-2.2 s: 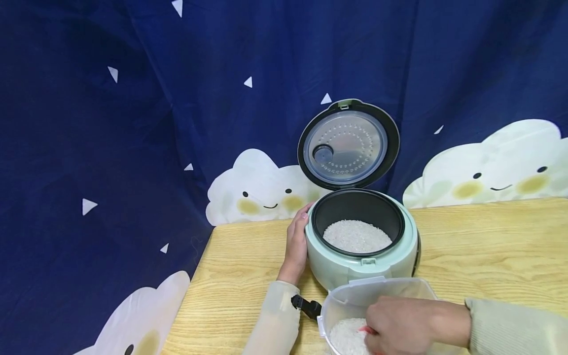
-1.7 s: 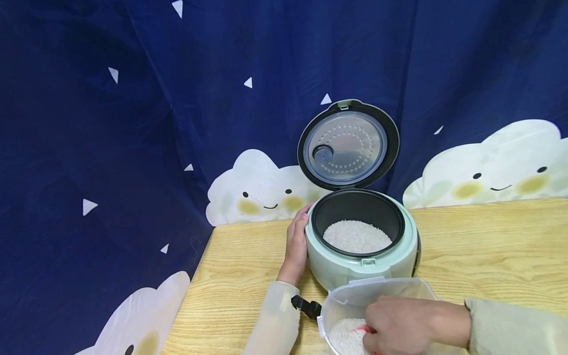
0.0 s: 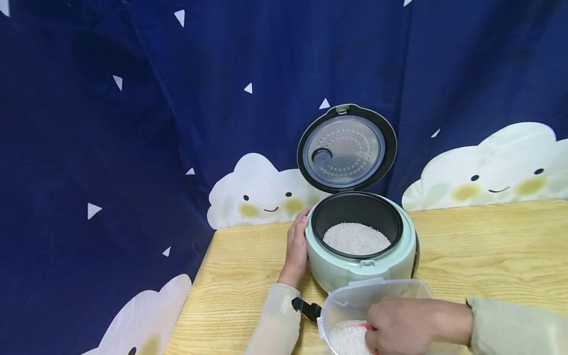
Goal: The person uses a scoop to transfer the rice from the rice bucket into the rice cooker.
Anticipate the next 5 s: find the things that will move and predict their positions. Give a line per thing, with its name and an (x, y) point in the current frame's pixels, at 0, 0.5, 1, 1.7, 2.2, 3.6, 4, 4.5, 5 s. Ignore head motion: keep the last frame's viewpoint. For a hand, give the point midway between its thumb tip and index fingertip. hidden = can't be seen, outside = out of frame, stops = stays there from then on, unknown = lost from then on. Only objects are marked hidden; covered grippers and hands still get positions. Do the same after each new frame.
pink plastic rice scoop: (359, 337) (358, 336) (357, 334) (360, 331) (361, 327) (370, 297) (374, 282) (375, 250) (374, 219)

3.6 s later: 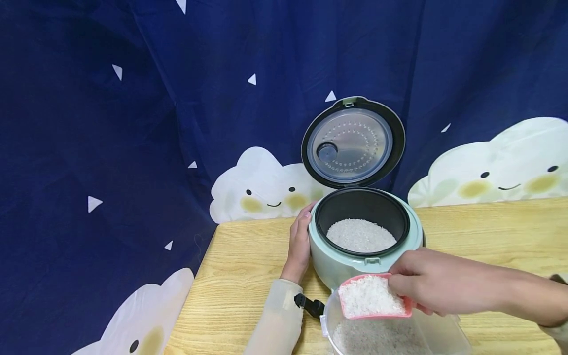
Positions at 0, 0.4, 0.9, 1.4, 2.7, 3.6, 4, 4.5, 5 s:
pink plastic rice scoop: (375, 297) (379, 282) (381, 248) (380, 216) (381, 201) (380, 196) (379, 202) (379, 222) (377, 267)
right hand: (400, 296) (410, 286) (410, 255) (408, 225) (405, 204) (403, 207) (404, 214) (404, 231) (406, 266)

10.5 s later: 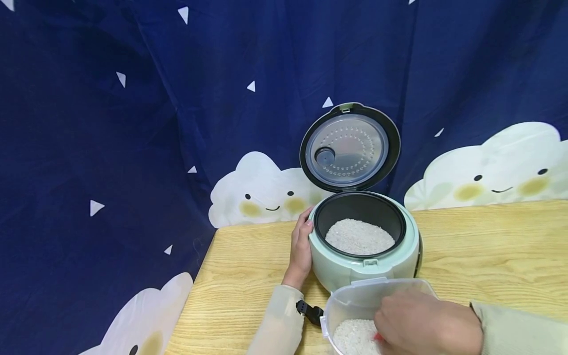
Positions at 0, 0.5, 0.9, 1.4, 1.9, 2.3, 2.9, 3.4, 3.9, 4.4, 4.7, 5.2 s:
pink plastic rice scoop: (378, 338) (372, 338) (371, 339) (369, 340) (369, 338) (369, 338) (368, 337) (361, 337) (357, 335) (358, 333) (359, 331) (362, 328)

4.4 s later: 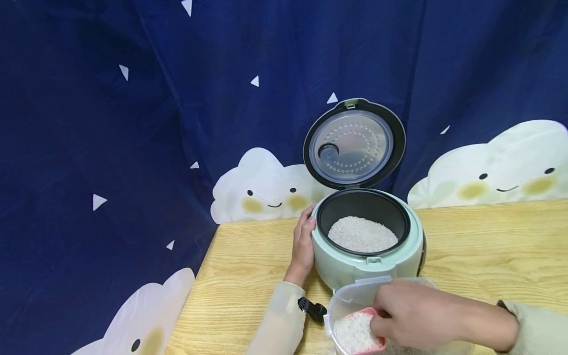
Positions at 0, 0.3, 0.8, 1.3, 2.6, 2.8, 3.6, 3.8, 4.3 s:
pink plastic rice scoop: (360, 331) (361, 329) (365, 326) (370, 322) (392, 281) (392, 266) (370, 210) (366, 207) (364, 206)
right hand: (386, 331) (387, 329) (391, 324) (399, 321) (420, 282) (418, 268) (392, 222) (387, 215) (385, 213)

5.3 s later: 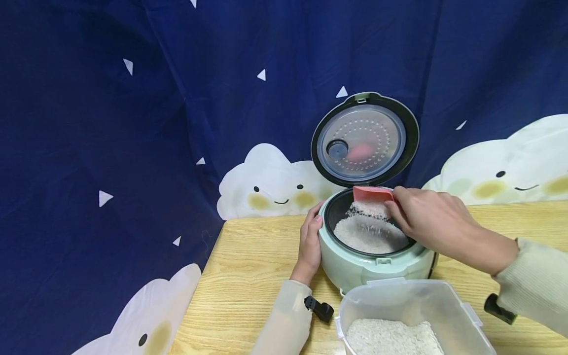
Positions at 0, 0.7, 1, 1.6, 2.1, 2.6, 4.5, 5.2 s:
pink plastic rice scoop: (375, 199) (375, 201) (379, 208) (385, 246) (391, 290) (395, 308) hidden (397, 338)
right hand: (396, 208) (399, 213) (407, 221) (416, 260) (420, 293) (428, 311) unknown

